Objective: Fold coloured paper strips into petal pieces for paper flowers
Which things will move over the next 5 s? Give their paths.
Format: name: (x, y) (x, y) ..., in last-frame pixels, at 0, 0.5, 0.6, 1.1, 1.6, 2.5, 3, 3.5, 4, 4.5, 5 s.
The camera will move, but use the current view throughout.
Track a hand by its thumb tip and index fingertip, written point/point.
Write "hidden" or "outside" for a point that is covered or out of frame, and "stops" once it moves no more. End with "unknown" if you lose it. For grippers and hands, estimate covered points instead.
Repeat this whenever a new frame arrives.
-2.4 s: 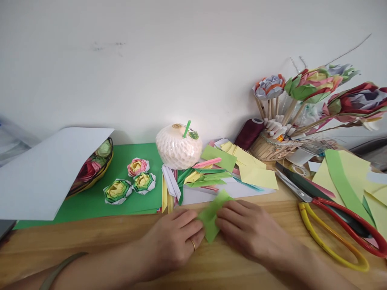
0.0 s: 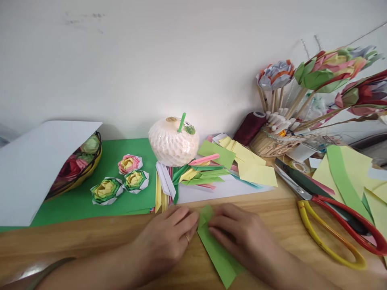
light green paper piece (folded petal): (219, 250) (220, 251) (220, 251) (218, 246) (218, 246) (217, 245) (220, 214) (218, 205) stops
left hand: (196, 229)/(199, 223) (195, 236)/(200, 229) (195, 236)/(202, 227) (195, 229)/(203, 220) (193, 226)/(205, 216) (191, 226)/(204, 217) (196, 240)/(211, 231) (201, 241)/(213, 230) (204, 240)/(214, 229) (207, 239)/(214, 231) (209, 237)/(220, 225)
right hand: (214, 224)/(213, 232) (215, 217)/(212, 222) (214, 217)/(210, 223) (216, 216)/(207, 214) (215, 222)/(206, 219) (251, 255)/(234, 255) (227, 240)/(224, 251) (226, 222)/(222, 230) (225, 216)/(225, 225) (224, 215)/(226, 224) (223, 215)/(223, 222)

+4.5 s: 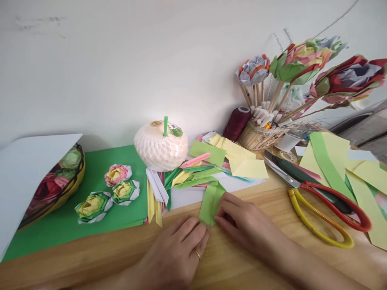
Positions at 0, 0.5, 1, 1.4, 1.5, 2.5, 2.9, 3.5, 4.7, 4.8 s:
light green paper piece (folded petal): (211, 204) (211, 203) (211, 203) (212, 217) (217, 240) (218, 247) (217, 250) (217, 251) (213, 222) (213, 221)
left hand: (202, 242)/(210, 232) (205, 239)/(216, 225) (205, 240)/(214, 225) (199, 234)/(207, 220) (199, 236)/(206, 220) (194, 235)/(205, 222) (195, 235)/(206, 223) (196, 235)/(207, 221) (197, 235)/(199, 232) (199, 234)/(199, 232)
right hand: (219, 214)/(221, 223) (218, 215)/(219, 221) (223, 213)/(221, 214) (223, 247)/(218, 245) (220, 274)/(207, 240) (218, 218)/(211, 219) (217, 228)/(215, 233) (217, 226)/(218, 234) (239, 225)/(227, 226) (238, 229)/(226, 227)

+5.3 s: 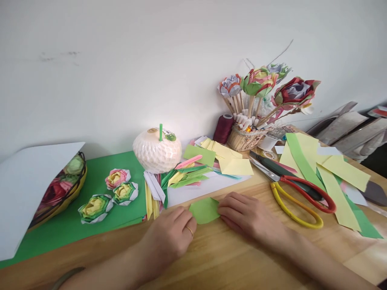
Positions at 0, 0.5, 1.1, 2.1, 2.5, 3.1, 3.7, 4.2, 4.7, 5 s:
light green paper piece (folded petal): (204, 211) (205, 209) (205, 209) (204, 208) (204, 209) (203, 210) (203, 209) (205, 209) (203, 215) (211, 236)
left hand: (191, 220)/(192, 229) (190, 218)/(192, 226) (189, 217)/(191, 223) (195, 215)/(192, 225) (186, 228)/(199, 222) (184, 230)/(201, 220) (190, 220)/(191, 231) (192, 221)/(192, 225) (198, 221)/(196, 205) (206, 232)/(214, 224)
right hand: (223, 214)/(219, 218) (220, 211)/(222, 219) (219, 210)/(222, 217) (220, 209)/(221, 214) (221, 208)/(219, 214) (217, 210)/(219, 216) (222, 210)/(219, 212) (230, 215)/(218, 216) (214, 268)/(197, 249) (222, 228)/(211, 215)

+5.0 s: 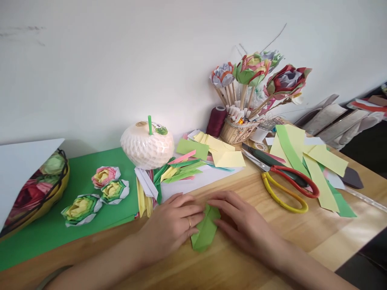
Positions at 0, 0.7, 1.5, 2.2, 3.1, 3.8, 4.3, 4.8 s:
light green paper piece (folded petal): (206, 228) (202, 224) (201, 209) (202, 206) stops
left hand: (201, 225)/(209, 216) (196, 248)/(197, 234) (187, 217)/(190, 218) (188, 209)/(190, 217) (190, 205)/(189, 215) (186, 202)/(190, 208) (190, 221)/(195, 213) (184, 223)/(195, 214)
right hand: (217, 220)/(205, 208) (214, 228)/(205, 214) (217, 215)/(210, 212) (216, 208)/(214, 212) (213, 201)/(214, 208) (214, 201)/(215, 209) (213, 201)/(215, 210) (219, 198)/(213, 199)

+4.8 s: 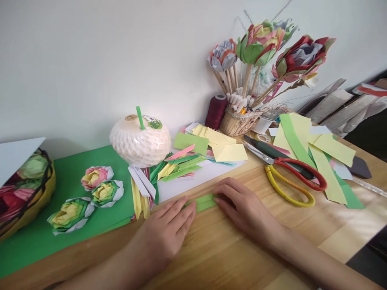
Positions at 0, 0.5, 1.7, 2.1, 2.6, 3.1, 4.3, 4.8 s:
light green paper piece (folded petal): (203, 203) (197, 202) (196, 205) (194, 205) (194, 204) (197, 204) (194, 202) (192, 198)
left hand: (184, 224)/(196, 213) (185, 223)/(195, 212) (189, 212)/(191, 217) (185, 206)/(186, 215) (177, 201)/(179, 207) (183, 205)/(184, 205) (180, 202)/(187, 207) (175, 198)/(177, 207)
right hand: (221, 195)/(214, 196) (202, 248)/(193, 208) (208, 211)/(208, 211) (205, 202)/(209, 208) (204, 196)/(204, 202) (212, 197)/(211, 199) (206, 200)/(201, 205) (205, 195)/(213, 208)

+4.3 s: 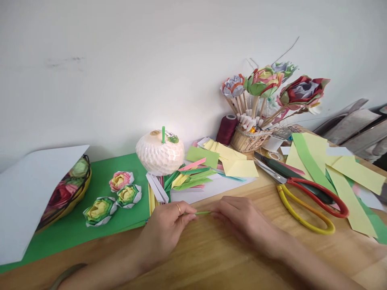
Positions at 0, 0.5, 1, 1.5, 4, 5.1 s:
light green paper piece (folded petal): (203, 213) (202, 209) (211, 170) (207, 171) (205, 176) (205, 176)
light green paper rectangle: (203, 156) (203, 156) (203, 156) (203, 156) (214, 183) (211, 237)
left hand: (190, 211)/(197, 217) (187, 206)/(188, 216) (150, 163)/(146, 156) (161, 165)/(140, 137) (195, 268)/(222, 246) (197, 250)/(197, 243)
right hand: (215, 212)/(209, 217) (214, 207)/(221, 221) (226, 181)/(221, 182) (222, 184)/(215, 176) (228, 191)/(222, 193) (232, 245)/(220, 245)

